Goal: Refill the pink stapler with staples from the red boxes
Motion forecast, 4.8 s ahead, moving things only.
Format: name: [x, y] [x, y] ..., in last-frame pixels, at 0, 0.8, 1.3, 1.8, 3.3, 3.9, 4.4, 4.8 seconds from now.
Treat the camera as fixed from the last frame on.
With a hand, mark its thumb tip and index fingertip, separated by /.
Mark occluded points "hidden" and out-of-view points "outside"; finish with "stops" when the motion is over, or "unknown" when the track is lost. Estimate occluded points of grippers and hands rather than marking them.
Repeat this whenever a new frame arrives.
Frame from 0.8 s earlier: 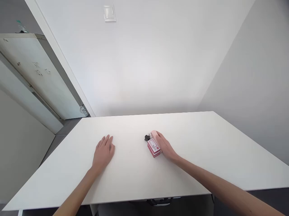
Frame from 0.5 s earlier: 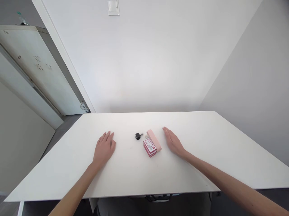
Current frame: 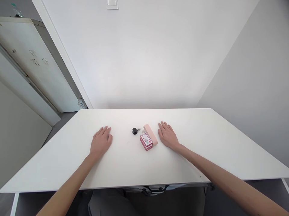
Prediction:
bunch of black-headed keys: [135, 131] [135, 131] [135, 131] [135, 131] [136, 130] [108, 122] [99, 122] [99, 122]
left hand: [109, 135]/[111, 129] [110, 135]/[111, 128] [109, 135]/[111, 129] [110, 134]/[111, 128] [136, 132]/[140, 128] [108, 123]/[109, 120] [99, 123]/[93, 118] [113, 120]/[110, 114]

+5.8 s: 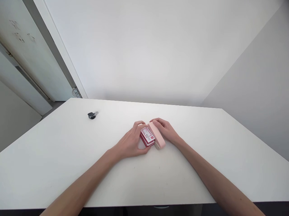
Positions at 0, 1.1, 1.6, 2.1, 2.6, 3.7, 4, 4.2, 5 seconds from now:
red and white staple box: [148, 135] [116, 114] [118, 114] [124, 116] [124, 116] [124, 116] [124, 116] [124, 116] [117, 116]
red and white staple box: [147, 141] [114, 118] [113, 117] [110, 116] [106, 119] hidden hidden hidden hidden
red and white staple box: [146, 145] [114, 121] [114, 120] [116, 119] [117, 120] [122, 121] [123, 122] [123, 123] hidden
left hand: [149, 147]/[150, 127] [120, 119]/[113, 111] [120, 119]/[111, 111] [115, 117]/[106, 110] [110, 122]/[104, 113] [117, 122]/[113, 115] [127, 123]/[122, 113] [129, 124]/[128, 117] [116, 120]/[118, 116]

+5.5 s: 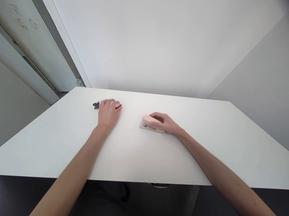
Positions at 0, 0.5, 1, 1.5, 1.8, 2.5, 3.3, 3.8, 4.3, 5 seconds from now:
pink stapler: [152, 123] [147, 119] [147, 119] stops
left hand: [120, 107]/[121, 104] [144, 122]/[144, 122] [147, 124]/[146, 122] [146, 125]/[147, 123] [146, 125]/[148, 123] [147, 127]/[147, 124] [148, 126]/[144, 123] [147, 126]/[147, 125] stops

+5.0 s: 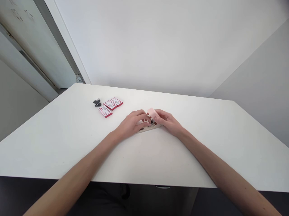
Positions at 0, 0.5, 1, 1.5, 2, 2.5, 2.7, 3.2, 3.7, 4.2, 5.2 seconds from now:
pink stapler: [151, 121] [152, 121] [154, 121] [155, 122] [155, 121] [155, 121] [154, 121] [160, 125] [162, 128] [131, 129] hidden
left hand: [150, 124]/[150, 124] [150, 124]/[148, 125] [151, 123]/[148, 124] [150, 124]/[148, 124] [149, 125]/[148, 125] [149, 124]/[147, 123] [147, 120]/[145, 119] [125, 115]/[121, 114] [98, 113]/[93, 111] [87, 110]/[84, 110] [95, 118]/[93, 115]
right hand: [154, 117]/[148, 115] [154, 117]/[148, 114] [156, 115]/[149, 114] [156, 115]/[149, 114] [155, 116]/[148, 114] [155, 117]/[149, 115] [154, 116]/[148, 115] [154, 117]/[148, 116] [151, 121]/[146, 118] [132, 126]/[128, 115] [95, 114]/[96, 115]

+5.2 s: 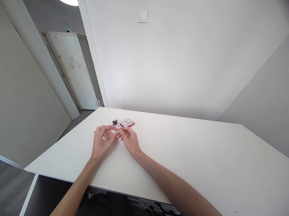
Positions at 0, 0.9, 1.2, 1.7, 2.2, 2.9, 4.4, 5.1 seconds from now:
red and white staple box: [118, 127] [121, 128] [126, 134] [137, 141] [145, 139] [146, 139] [156, 157] [157, 157]
left hand: [119, 133]/[117, 130] [123, 134]/[124, 127] [130, 137]/[130, 131] [141, 147]/[144, 138] [144, 143]/[142, 135] [145, 143]/[144, 136] [148, 144]/[150, 148] [151, 149]/[154, 140]
right hand: [119, 129]/[119, 130] [153, 137]/[152, 141] [154, 137]/[153, 141] [155, 137]/[154, 142] [155, 139]/[154, 142] [154, 142]/[152, 145] [152, 146]/[150, 147] [155, 143]/[152, 144]

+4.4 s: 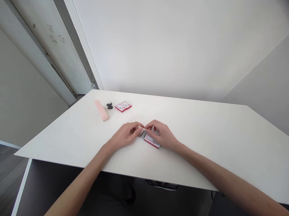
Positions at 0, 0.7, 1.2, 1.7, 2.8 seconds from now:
red and white staple box: [152, 140] [153, 140] [152, 140] [123, 115] [118, 114]
left hand: [143, 128]/[145, 132] [146, 133]/[149, 123] [153, 144]/[151, 132] [128, 121]/[122, 114] [132, 130]/[135, 132]
right hand: [147, 130]/[145, 130] [151, 126]/[148, 127] [152, 123]/[149, 123] [156, 123]/[155, 119] [154, 127]/[150, 127]

